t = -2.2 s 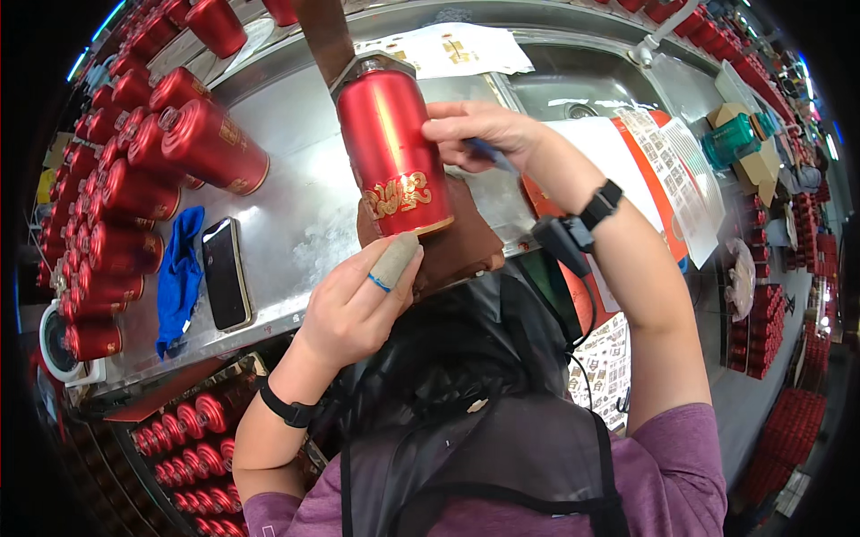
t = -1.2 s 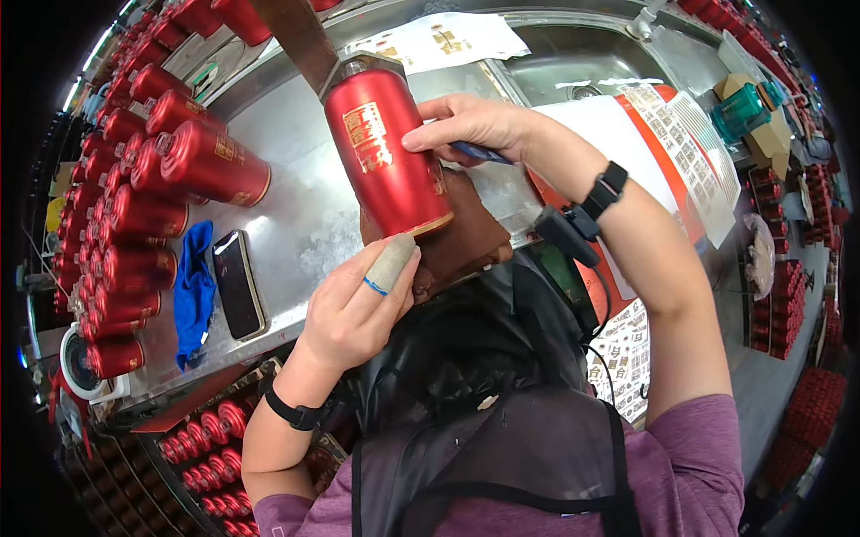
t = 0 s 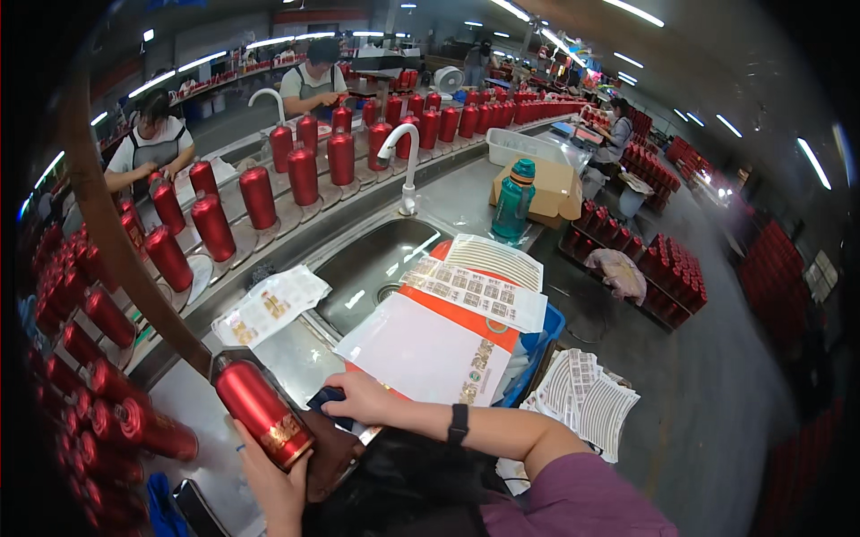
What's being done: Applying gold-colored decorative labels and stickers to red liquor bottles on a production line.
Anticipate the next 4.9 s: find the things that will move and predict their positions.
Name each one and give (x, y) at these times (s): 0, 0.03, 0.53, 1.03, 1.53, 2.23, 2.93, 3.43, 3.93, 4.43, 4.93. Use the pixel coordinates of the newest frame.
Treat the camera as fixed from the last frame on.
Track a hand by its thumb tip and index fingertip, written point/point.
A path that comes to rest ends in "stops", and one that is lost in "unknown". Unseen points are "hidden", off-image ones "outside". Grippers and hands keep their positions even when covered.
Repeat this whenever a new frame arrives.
blue squeegee: (329, 403) (325, 398) (290, 421) (300, 420) (323, 408) (302, 413) (337, 412) (321, 405) (284, 429) (287, 421) (316, 395)
right hand: (316, 409)/(316, 394) (318, 408)/(319, 394) (286, 427)/(286, 412) (296, 427)/(290, 410) (314, 420)/(311, 404) (297, 420)/(294, 397) (330, 415)/(323, 398) (316, 409)/(310, 394) (287, 435)/(278, 418) (286, 430)/(278, 412) (314, 406)/(307, 392)

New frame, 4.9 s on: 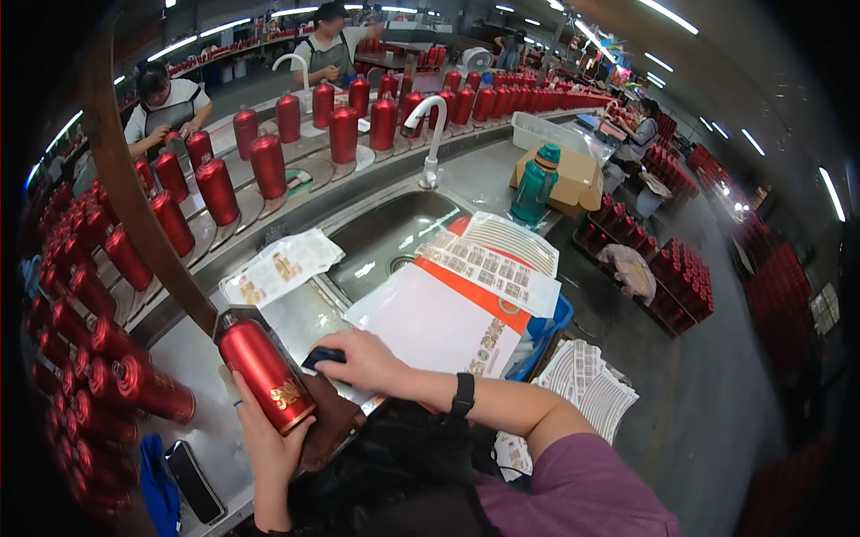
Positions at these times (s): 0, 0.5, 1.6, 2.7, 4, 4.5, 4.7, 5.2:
blue squeegee: (324, 358) (336, 397) (344, 391) (226, 361) (240, 404) (288, 143) (261, 168) (258, 179)
plain red bottle: hidden hidden hidden hidden hidden (171, 223) (171, 223) (243, 166)
left hand: (310, 422)/(233, 374) (310, 406)/(242, 361) (249, 337)/(247, 343) unknown
right hand: (321, 369)/(315, 354) (360, 414)/(337, 413) (367, 392)/(340, 401) (227, 367)/(211, 346) (237, 404)/(220, 389) (293, 121)/(278, 122) (247, 136)/(258, 150) (234, 168)/(262, 137)

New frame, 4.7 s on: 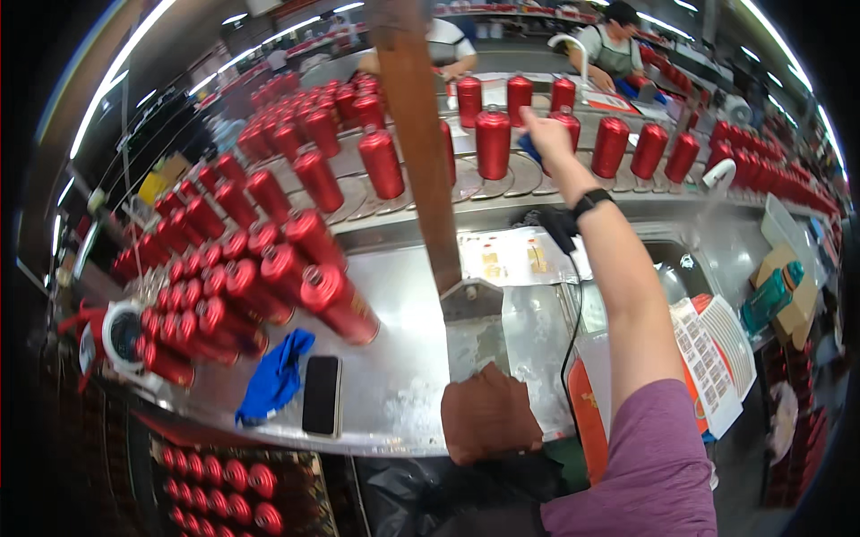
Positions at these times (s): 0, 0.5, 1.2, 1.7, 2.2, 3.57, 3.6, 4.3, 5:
blue squeegee: (532, 148) (523, 155) (574, 347) (529, 380) (589, 175) (622, 214) (620, 232) (525, 361) (704, 450)
plain red bottle: (493, 144) (517, 143) (493, 368) (473, 352) (587, 149) hidden hidden hidden hidden
red embossed bottle: (447, 152) (447, 152) (447, 152) (447, 152) (447, 152) (548, 187) (536, 216) (456, 355) (454, 354)
right hand: (524, 110)/(532, 127) (500, 134)/(535, 114) (523, 331)/(471, 266) (471, 343)/(485, 284) (569, 145)/(611, 123) (565, 158)/(582, 138) (551, 183)/(562, 162) (472, 314)/(478, 318) (681, 426)/(685, 414)

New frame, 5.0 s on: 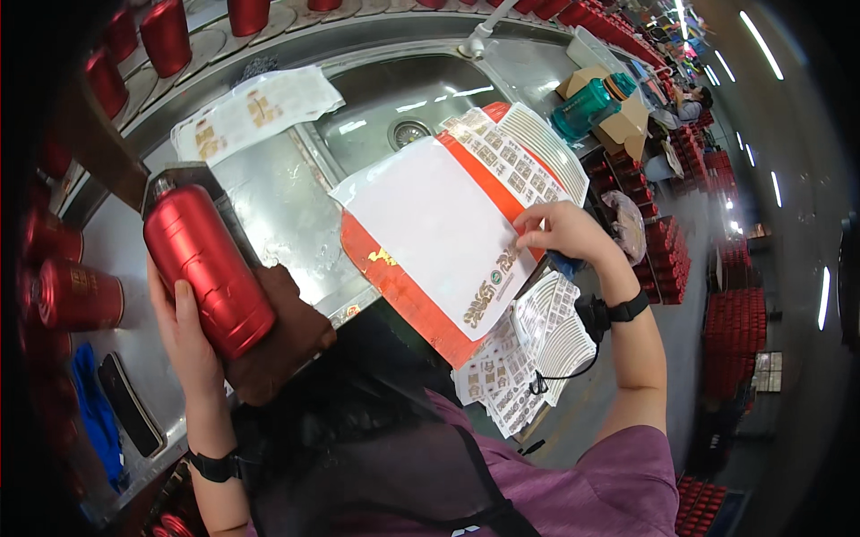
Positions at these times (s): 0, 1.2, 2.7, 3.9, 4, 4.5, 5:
blue squeegee: (563, 263) (515, 436) (630, 455) (536, 77) (528, 76) (469, 93) (262, 114)
sheet of gold and green decals: hidden hidden (590, 413) (426, 70) (421, 72) (397, 106) (409, 81)
left hand: (173, 280)/(161, 246) (138, 400)/(124, 350) (147, 378)/(144, 339) (186, 452)/(162, 430) (191, 456)/(167, 434) (185, 446)/(159, 421) (224, 374)/(181, 328)
right hand: (524, 243)/(523, 229) (510, 416)/(510, 422) (621, 429)/(627, 437) (499, 50)/(492, 49) (490, 56)/(487, 58) (447, 88)/(452, 72) (225, 129)/(225, 103)

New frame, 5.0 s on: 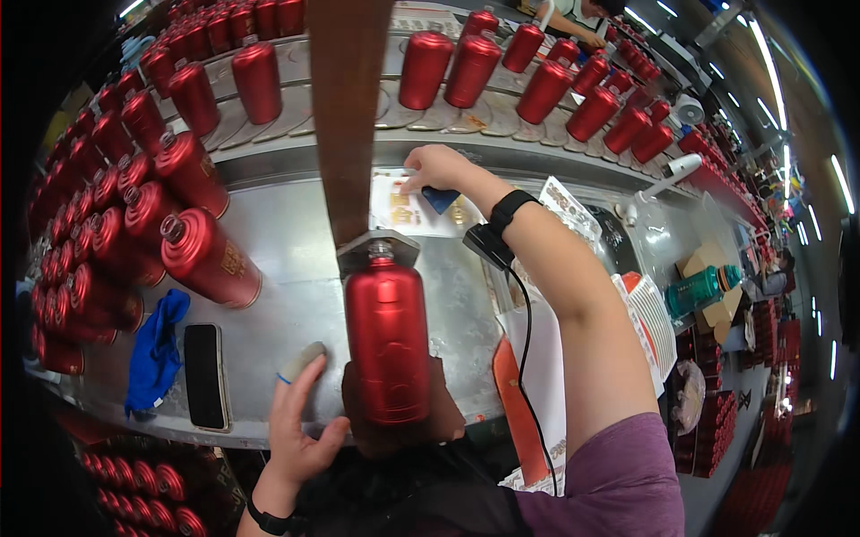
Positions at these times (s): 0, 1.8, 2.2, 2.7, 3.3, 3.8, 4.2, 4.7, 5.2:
blue squeegee: (439, 199) (455, 346) (456, 345) (456, 343) (455, 343) (455, 345) (454, 344) (451, 348) (457, 339)
gold Chinese-character label: (402, 205) (385, 325) stops
left hand: (343, 418)/(319, 362) (411, 353)/(336, 281) (411, 354)/(336, 282) (408, 350)/(336, 280) (397, 344)/(338, 279) (402, 349)/(339, 280) (399, 346)/(337, 280) (383, 325)/(339, 274) (378, 314)/(341, 269)
right hand: (404, 196)/(408, 168) (394, 303)/(394, 289) (398, 300)/(395, 289) (391, 301)/(391, 284) (390, 300)/(391, 287) (390, 302)/(391, 288) (390, 301)/(389, 285) (390, 301)/(391, 286) (406, 285)/(408, 250)

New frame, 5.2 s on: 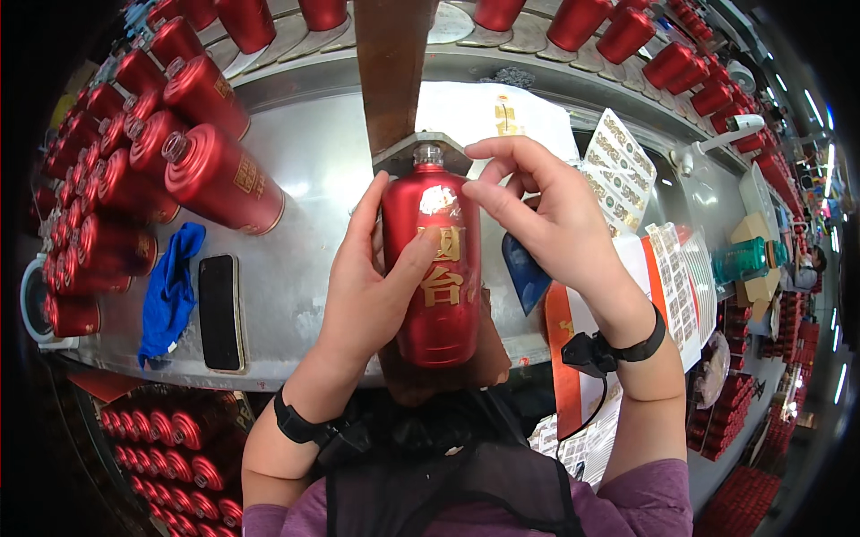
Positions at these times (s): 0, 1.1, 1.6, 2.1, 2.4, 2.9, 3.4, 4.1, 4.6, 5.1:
blue squeegee: (525, 271) (513, 302) (515, 287) (508, 280) (504, 273) (512, 265) (524, 268) (508, 337) (506, 337) (504, 330)
gold Chinese-character label: (441, 247) (434, 249) (434, 248) (434, 249) (434, 249) (438, 248) (440, 244) (431, 229) (428, 228) (423, 226)
left hand: (431, 235)/(386, 183) (425, 191)/(413, 167) (406, 180)/(413, 166) (412, 193)/(414, 168) (404, 189)/(414, 166) (410, 189)/(417, 168) (403, 187)/(411, 167) (435, 267)/(393, 196) (447, 268)/(415, 201) (457, 269)/(420, 200)
right hand: (469, 201)/(472, 162) (446, 245)/(456, 178) (449, 211)/(450, 177) (438, 209)/(437, 180) (436, 205)/(433, 181) (442, 191)/(431, 183) (466, 188)/(451, 180) (467, 269)/(445, 236) (461, 276)/(443, 238) (461, 263)/(440, 231)

